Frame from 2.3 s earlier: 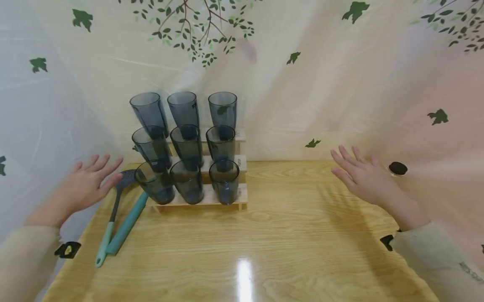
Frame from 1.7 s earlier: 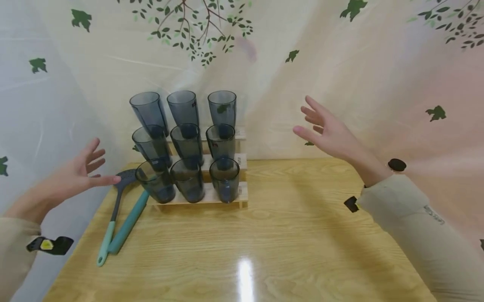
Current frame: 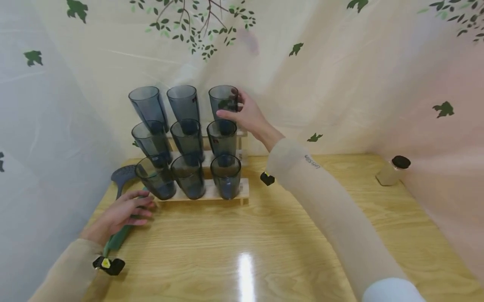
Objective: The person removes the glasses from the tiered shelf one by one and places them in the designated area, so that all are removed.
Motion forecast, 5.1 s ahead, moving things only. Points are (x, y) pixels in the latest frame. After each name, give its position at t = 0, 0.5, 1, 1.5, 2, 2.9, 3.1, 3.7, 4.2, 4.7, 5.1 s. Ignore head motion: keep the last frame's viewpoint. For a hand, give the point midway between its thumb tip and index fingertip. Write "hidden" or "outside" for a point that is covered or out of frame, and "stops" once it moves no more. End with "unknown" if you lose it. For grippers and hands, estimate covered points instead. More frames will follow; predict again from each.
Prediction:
smoky blue drinking glass: (224, 106) (224, 106) (223, 106) (223, 106) (260, 106) (341, 150) (341, 154) (334, 156) stops
right hand: (225, 100) (225, 100) (226, 100) (225, 100) (261, 97) (346, 142) (346, 147) (340, 150) stops

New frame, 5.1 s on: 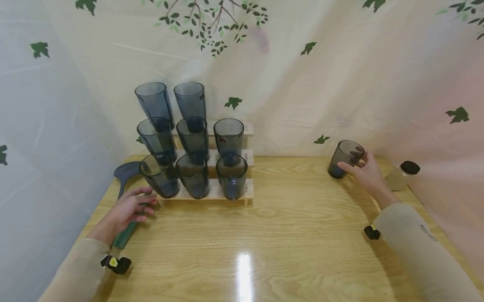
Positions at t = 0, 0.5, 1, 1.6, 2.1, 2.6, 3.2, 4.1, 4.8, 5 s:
smoky blue drinking glass: (191, 103) (191, 103) (191, 103) (191, 103) (191, 103) (191, 104) (192, 104) (193, 101) (234, 77) (258, 79)
right hand: (350, 153) (360, 137) (313, 110) (235, 90) (206, 94) (194, 97) (193, 97) (196, 91) (237, 73) (262, 76)

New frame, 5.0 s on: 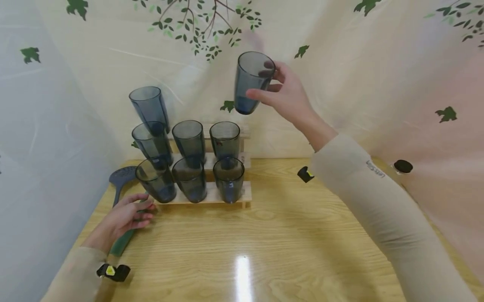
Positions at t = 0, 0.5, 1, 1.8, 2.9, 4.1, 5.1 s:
smoky blue drinking glass: (253, 82) (305, 115) (307, 147) (308, 155) (308, 158) (304, 156) (304, 156)
right hand: (257, 79) (307, 114) (308, 145) (310, 153) (312, 153) (314, 145) (253, 102)

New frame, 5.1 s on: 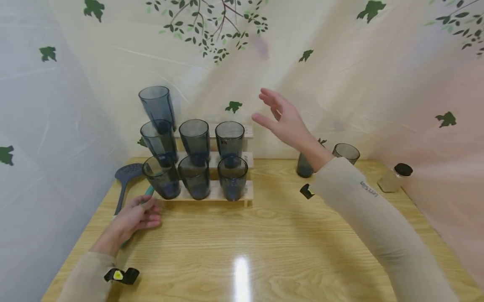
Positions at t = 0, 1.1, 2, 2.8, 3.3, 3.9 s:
smoky blue drinking glass: (158, 107) (158, 107) (158, 108) (163, 106) (197, 94) (275, 105)
right hand: (258, 103) (176, 87) (158, 95) (161, 94) (196, 84) (275, 96)

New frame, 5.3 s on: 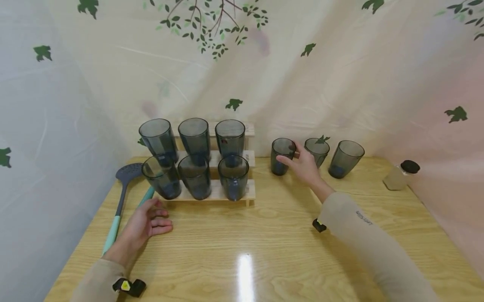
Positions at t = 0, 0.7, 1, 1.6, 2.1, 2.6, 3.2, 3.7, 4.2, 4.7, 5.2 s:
smoky blue drinking glass: (231, 139) (231, 139) (231, 139) (231, 139) (231, 139) (231, 139) (232, 141) (230, 140) (232, 137) (264, 129) (311, 139)
right hand: (285, 147) (283, 147) (284, 148) (283, 135) (254, 127) (237, 128) (234, 134) (234, 133) (237, 130) (268, 120) (314, 131)

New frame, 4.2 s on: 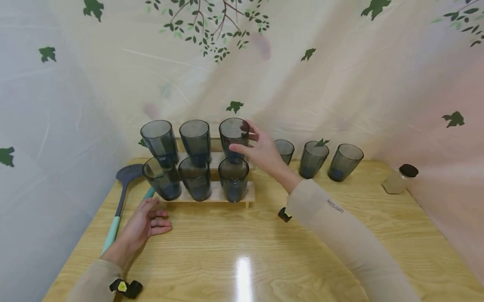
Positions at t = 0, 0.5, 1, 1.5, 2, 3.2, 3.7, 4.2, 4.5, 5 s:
smoky blue drinking glass: (234, 139) (264, 131) (311, 142) (342, 163) (354, 178) (358, 183) stops
right hand: (238, 132) (268, 123) (314, 134) (350, 155) (361, 172) (365, 179) (366, 179) (376, 151) (347, 131) (272, 116)

